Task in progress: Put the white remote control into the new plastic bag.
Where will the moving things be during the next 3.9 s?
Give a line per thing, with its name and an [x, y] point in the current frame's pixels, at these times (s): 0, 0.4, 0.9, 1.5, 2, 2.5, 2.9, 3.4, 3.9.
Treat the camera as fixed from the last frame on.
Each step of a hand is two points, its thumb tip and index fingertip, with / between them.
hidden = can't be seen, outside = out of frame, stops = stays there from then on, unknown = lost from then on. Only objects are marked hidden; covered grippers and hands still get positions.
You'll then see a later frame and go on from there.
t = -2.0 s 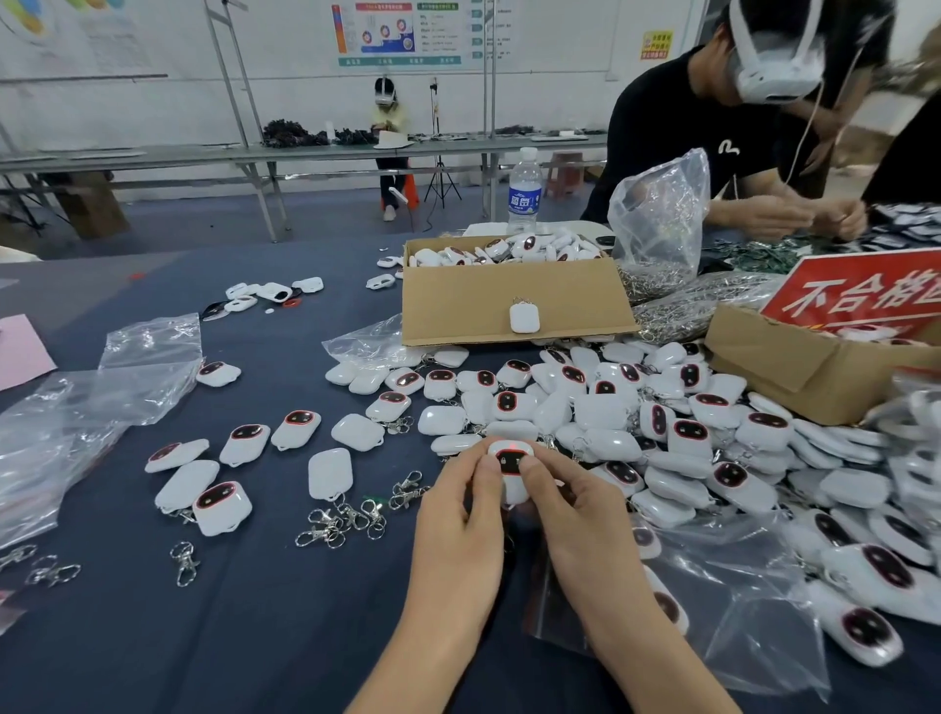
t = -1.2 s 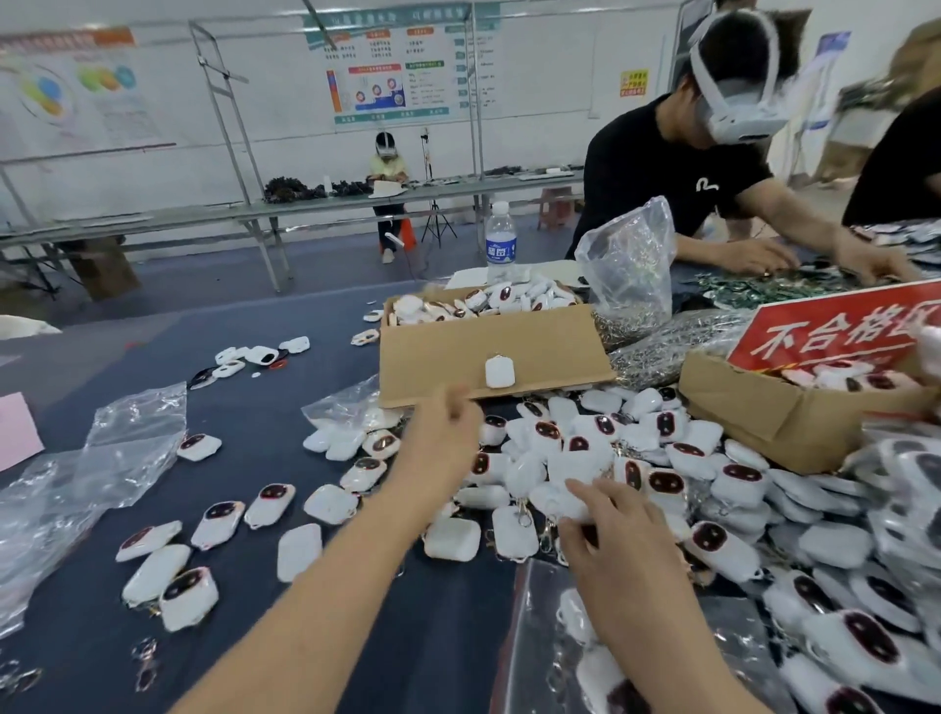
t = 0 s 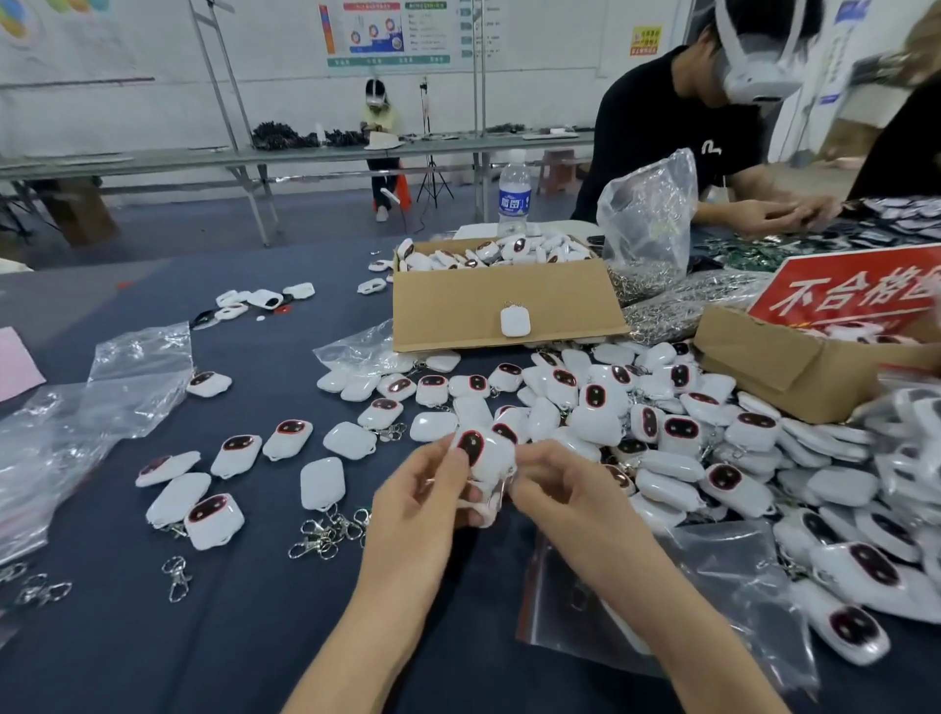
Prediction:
white remote key fob: [484, 458] [481, 476] [480, 486] [485, 485] [486, 479] [484, 476] [487, 487] [483, 473] [481, 475]
left hand: [469, 446]/[479, 442] [463, 456]/[481, 443] [463, 466]/[488, 471] [472, 466]/[494, 465] [489, 480]/[514, 453] [485, 483]/[500, 447] [488, 497]/[498, 480] [487, 480]/[514, 447] [480, 487]/[507, 458]
right hand: [511, 486]/[494, 469] [487, 468]/[478, 464] [485, 475]/[465, 465] [492, 468]/[477, 475] [502, 463]/[484, 464] [492, 476]/[482, 457] [494, 497]/[490, 473] [492, 474]/[482, 441] [519, 457]/[494, 443]

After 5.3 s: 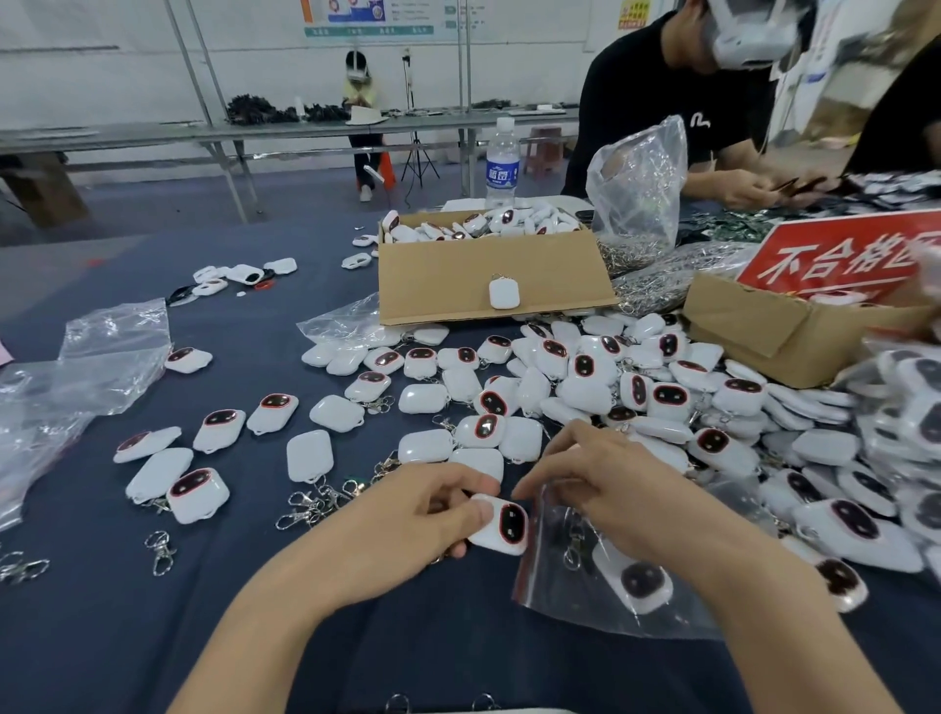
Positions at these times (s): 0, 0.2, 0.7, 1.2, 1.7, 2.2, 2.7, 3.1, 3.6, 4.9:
white remote key fob: [498, 524] [507, 529] [584, 569] [602, 605] [601, 620] stops
white remote key fob: [476, 464] [476, 464] [476, 464] [480, 467] [487, 430] [482, 444] [488, 444] [488, 443] [485, 445] [475, 427]
left hand: [489, 503]/[502, 493] [500, 504]/[506, 491] [532, 481]/[548, 496] [470, 448]/[476, 436] [467, 421]/[499, 437] [476, 434]/[495, 440] [480, 430]/[502, 433] [488, 441]/[508, 423] [490, 451]/[507, 422] [460, 432]/[484, 406]
right hand: [550, 484]/[509, 497] [549, 482]/[530, 506] [560, 456]/[531, 475] [530, 478]/[498, 493] [488, 425]/[476, 412] [486, 430]/[476, 405] [490, 419]/[489, 411] [488, 422]/[483, 415] [487, 428]/[479, 422] [476, 458]/[466, 407]

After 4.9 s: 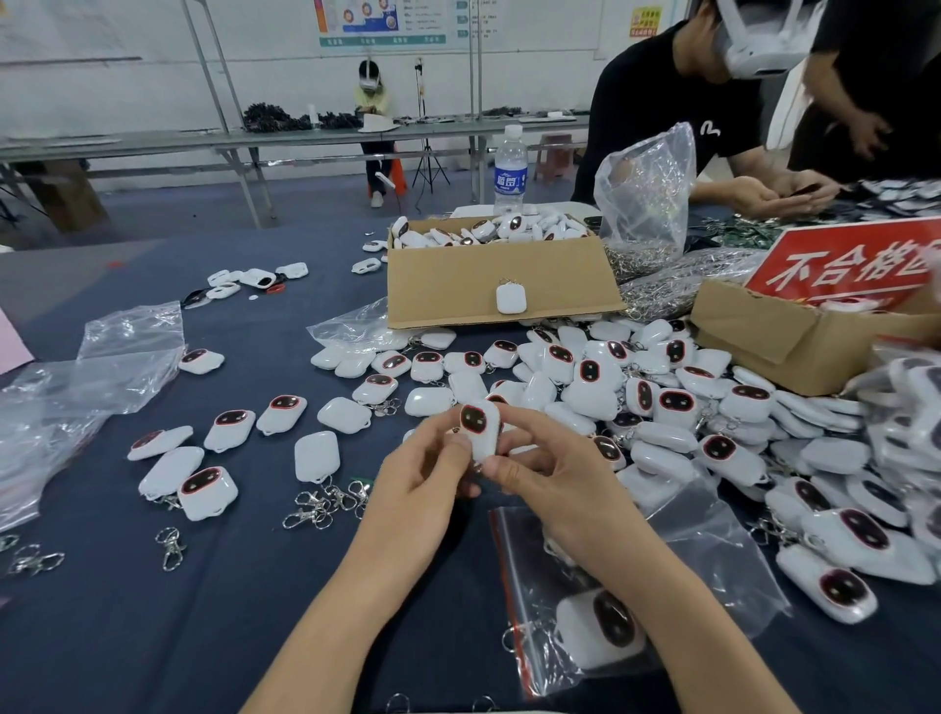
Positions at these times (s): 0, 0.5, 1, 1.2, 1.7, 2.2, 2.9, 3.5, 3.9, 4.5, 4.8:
white remote key fob: [600, 627] [600, 627] [600, 627] [600, 627] [597, 626] [596, 621] [587, 611] [590, 634] stops
white remote key fob: [479, 430] [506, 449] [485, 429] [458, 457] [500, 552] [509, 572] [572, 549] [558, 572] stops
left hand: [465, 436]/[488, 410] [500, 467]/[510, 445] [465, 436]/[486, 410] [442, 454]/[471, 439] [489, 532]/[503, 534] [504, 536]/[512, 538] [496, 483]/[542, 480] [482, 461]/[478, 437] [494, 450]/[494, 424] [481, 445]/[501, 434] [472, 430]/[507, 437]
right hand: [480, 461]/[471, 410] [500, 460]/[479, 427] [481, 436]/[473, 421] [549, 386]/[515, 385] [503, 503]/[492, 485] [519, 487]/[503, 493] [516, 463]/[512, 448] [509, 453]/[504, 457] [507, 447]/[486, 419] [489, 441]/[469, 433] [489, 434]/[465, 446]

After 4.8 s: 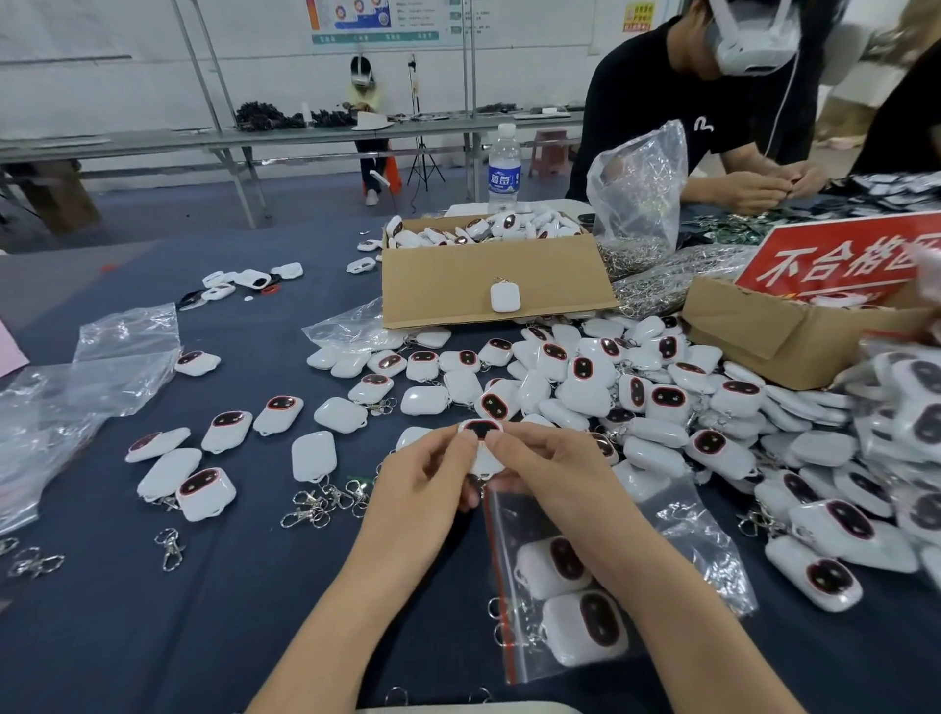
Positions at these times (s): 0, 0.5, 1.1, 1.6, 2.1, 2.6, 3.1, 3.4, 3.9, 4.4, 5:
left hand: [467, 428]/[501, 434] [473, 431]/[517, 432] [461, 434]/[486, 420] [479, 432]/[491, 418] [474, 433]/[488, 421] [476, 439]/[487, 430] [466, 433]/[485, 425] [472, 429]/[497, 421] [479, 438]/[485, 432] [473, 430]/[487, 423] [481, 428]/[488, 432]
right hand: [483, 432]/[459, 444] [482, 433]/[470, 433] [502, 430]/[472, 441] [488, 435]/[473, 421] [484, 430]/[480, 415] [483, 438]/[481, 426] [485, 433]/[477, 428] [493, 427]/[475, 422] [487, 439]/[482, 426] [484, 431]/[479, 417] [494, 425]/[481, 418]

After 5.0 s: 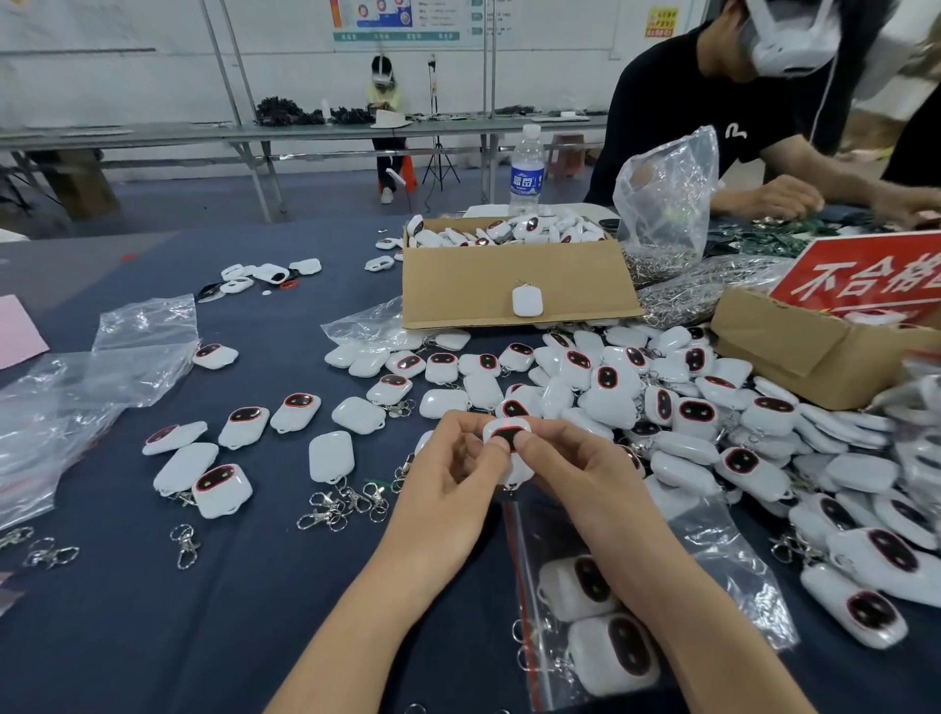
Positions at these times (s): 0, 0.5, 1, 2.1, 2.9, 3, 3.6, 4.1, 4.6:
white remote key fob: hidden hidden hidden hidden [548, 444] [548, 444] [500, 440] [498, 452] [500, 454]
left hand: [506, 436]/[514, 442] [510, 434]/[530, 425] [513, 454]/[523, 420] [516, 441]/[540, 438] [487, 259]/[473, 253] [513, 343]/[496, 326] [500, 430]/[476, 394] [495, 439]/[515, 431] [492, 439]/[525, 426]
right hand: [519, 435]/[505, 426] [523, 430]/[512, 430] [523, 437]/[508, 424] [518, 433]/[510, 424] [556, 428]/[548, 402] [564, 439]/[551, 400] [511, 437]/[491, 445] [516, 438]/[488, 447] [509, 438]/[497, 445]

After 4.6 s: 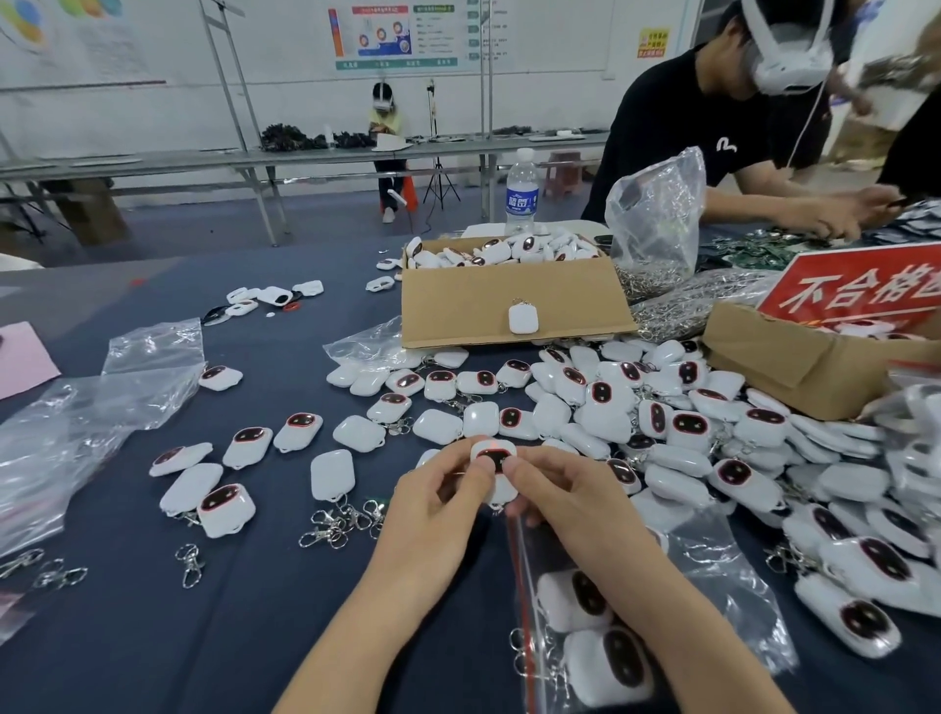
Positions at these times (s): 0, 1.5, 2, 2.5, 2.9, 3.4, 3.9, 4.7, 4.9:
white remote key fob: [496, 470] [497, 467] [497, 467] [514, 477] [480, 474] [467, 473] [493, 466] [508, 461] [480, 456]
left hand: [488, 455]/[519, 441] [508, 478]/[521, 434] [509, 477]/[528, 446] [512, 485]/[523, 469] [480, 475]/[488, 464] [468, 479]/[475, 473] [469, 485]/[504, 446] [510, 473]/[531, 435] [498, 460]/[521, 439]
right hand: [505, 453]/[493, 461] [507, 448]/[495, 454] [510, 450]/[498, 461] [513, 489]/[499, 470] [510, 478]/[506, 452] [498, 475]/[494, 447] [505, 478]/[504, 450] [515, 471]/[505, 425] [531, 447]/[518, 415]

